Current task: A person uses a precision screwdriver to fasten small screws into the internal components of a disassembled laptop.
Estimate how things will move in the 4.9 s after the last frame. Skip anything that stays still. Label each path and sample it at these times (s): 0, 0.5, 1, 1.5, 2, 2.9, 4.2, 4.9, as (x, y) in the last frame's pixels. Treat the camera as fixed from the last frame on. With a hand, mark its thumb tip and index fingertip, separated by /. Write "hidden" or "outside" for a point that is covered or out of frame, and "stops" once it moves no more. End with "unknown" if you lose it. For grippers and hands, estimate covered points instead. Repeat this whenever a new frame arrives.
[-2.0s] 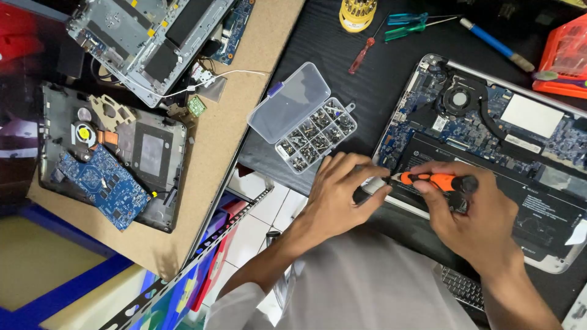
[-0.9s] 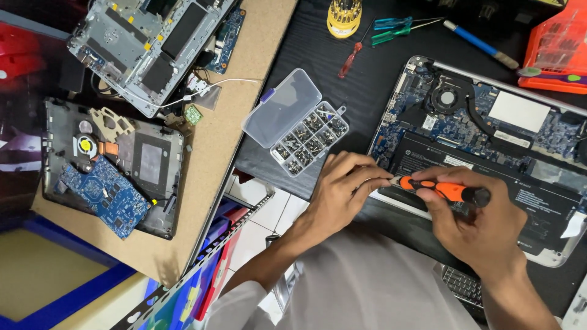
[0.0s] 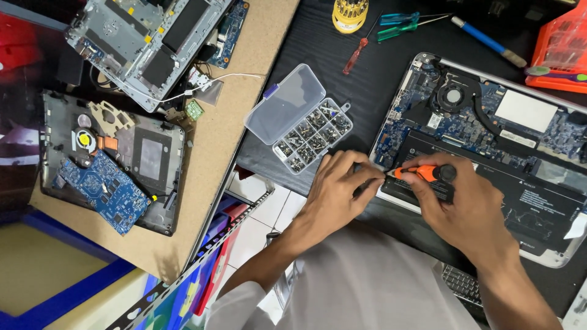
orange and black precision screwdriver: (422, 173) (418, 175) (418, 177) (428, 180) (434, 181) (436, 179) (467, 177) (388, 176)
left hand: (379, 179)/(382, 175) (379, 179)/(382, 175) (384, 181)/(383, 167) (390, 182)/(390, 168) (392, 181)/(393, 166) (388, 178)/(387, 173) (336, 127)/(336, 113) (270, 169)/(285, 159)
right hand: (406, 179)/(428, 160) (403, 182)/(421, 159) (404, 181)/(420, 165) (410, 182)/(436, 161) (417, 177)/(441, 165) (419, 179)/(444, 167) (465, 169)/(485, 172) (387, 168)/(398, 165)

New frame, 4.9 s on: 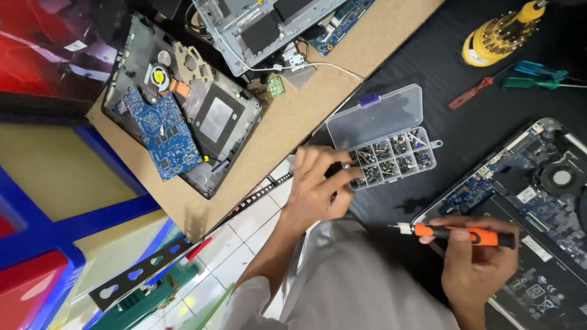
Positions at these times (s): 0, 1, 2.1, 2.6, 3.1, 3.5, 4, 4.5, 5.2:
orange and black precision screwdriver: (456, 234) (458, 233) (453, 177) (424, 167) (442, 173) (471, 176) (475, 177) (479, 181) (520, 210)
tiny screw: hidden hidden hidden hidden hidden (390, 172) (392, 175) (396, 178) (424, 196)
left hand: (337, 180)/(356, 176) (357, 187)/(372, 169) (366, 187)/(385, 167) (366, 187)/(382, 167) (369, 191)/(383, 168) (394, 184)/(388, 168) (394, 175)/(390, 170) (398, 179)/(396, 166) (423, 195)/(422, 193)
right hand: (460, 227)/(472, 227) (462, 223)/(476, 226) (445, 169)/(460, 171) (406, 163)/(427, 158) (428, 159)/(452, 168) (465, 163)/(480, 167) (476, 167)/(484, 167) (482, 172)/(487, 171) (541, 208)/(532, 199)

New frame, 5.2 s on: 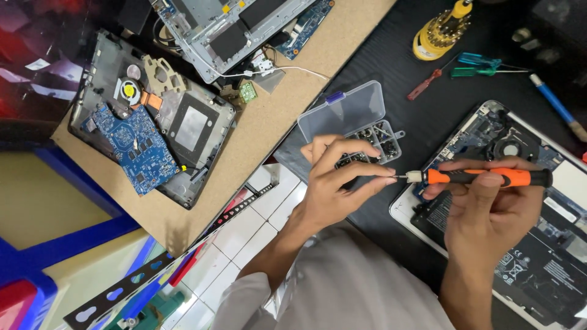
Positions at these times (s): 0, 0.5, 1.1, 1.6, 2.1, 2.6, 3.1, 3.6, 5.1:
orange and black precision screwdriver: (477, 177) (499, 189) (493, 222) (468, 217) (458, 215) (453, 219) (433, 214) (448, 216) (430, 215)
tiny screw: (394, 176) (423, 184) (434, 206) (426, 208) hidden hidden hidden hidden hidden
left hand: (394, 175)/(392, 173) (422, 184)/(421, 182) (404, 208)/(422, 210) (402, 208)/(419, 212) (399, 208)/(418, 210) (402, 208)/(420, 212) (400, 208)/(419, 212) (397, 206)/(413, 212) (412, 209)/(412, 210)
right hand: (492, 171)/(486, 166) (517, 185)/(507, 182) (480, 218)/(498, 214) (454, 216)/(464, 205) (439, 221)/(458, 202) (436, 218)/(456, 213) (456, 233)/(455, 238) (464, 239)/(454, 245) (470, 242)/(442, 234)

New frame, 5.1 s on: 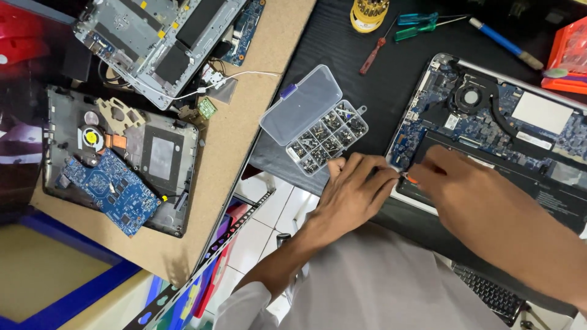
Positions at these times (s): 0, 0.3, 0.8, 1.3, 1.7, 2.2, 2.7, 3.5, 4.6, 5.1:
right hand: (458, 195)/(429, 195) (459, 194)/(435, 198) (431, 195)/(435, 190) (422, 189)/(437, 183) (463, 196)/(436, 197) (414, 184)/(439, 178) (429, 197)/(440, 199) (444, 191)/(435, 208) (418, 190)/(444, 190) (455, 191)/(434, 197)

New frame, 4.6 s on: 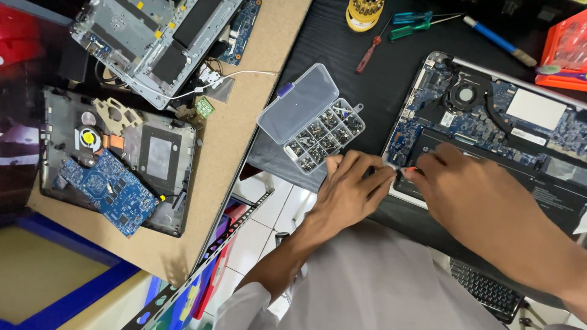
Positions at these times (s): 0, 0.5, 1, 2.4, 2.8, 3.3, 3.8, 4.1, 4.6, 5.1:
orange and black precision screwdriver: (411, 171) (409, 174) (410, 174) (493, 194) (486, 192) (458, 183) (474, 181) (468, 183) (484, 185) (482, 179)
left hand: (388, 175)/(390, 179) (390, 174)/(390, 178) (390, 176)/(392, 178) (394, 178)/(396, 180) (392, 177)/(395, 183) (380, 190)/(398, 176) (380, 185)/(400, 173) (389, 174)/(400, 169) (394, 162)/(392, 175) (400, 163)/(392, 173)
right hand: (413, 187)/(439, 187) (450, 187)/(430, 194) (450, 186)/(431, 195) (484, 189)/(497, 203) (480, 194)/(488, 183) (453, 193)/(451, 176) (470, 187)/(471, 172) (466, 189)/(465, 176) (479, 190)/(483, 176) (478, 183)/(484, 170)

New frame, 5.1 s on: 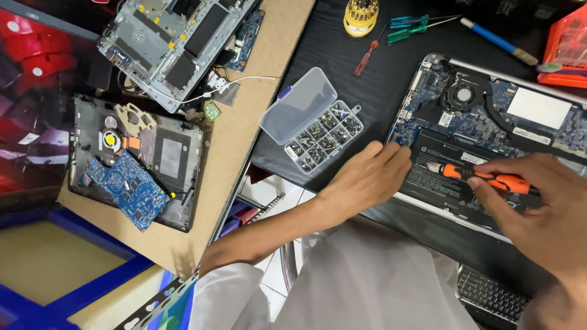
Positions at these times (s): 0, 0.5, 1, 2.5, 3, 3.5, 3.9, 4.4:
orange and black precision screwdriver: (480, 177) (482, 181) (477, 180) (423, 171) hidden hidden hidden hidden
left hand: (397, 162)/(390, 172) (400, 161)/(397, 171) (381, 179)/(399, 171) (370, 184)/(392, 172) (364, 185)/(390, 174) (373, 187)/(392, 174) (368, 185)/(384, 180) (369, 191)/(394, 174)
right hand: (475, 181)/(482, 168) (479, 183)/(484, 171) (468, 187)/(472, 176) (403, 176)/(438, 173) (436, 175)/(426, 191) (433, 171)/(419, 192) (385, 175)/(412, 189) (427, 161)/(434, 184)

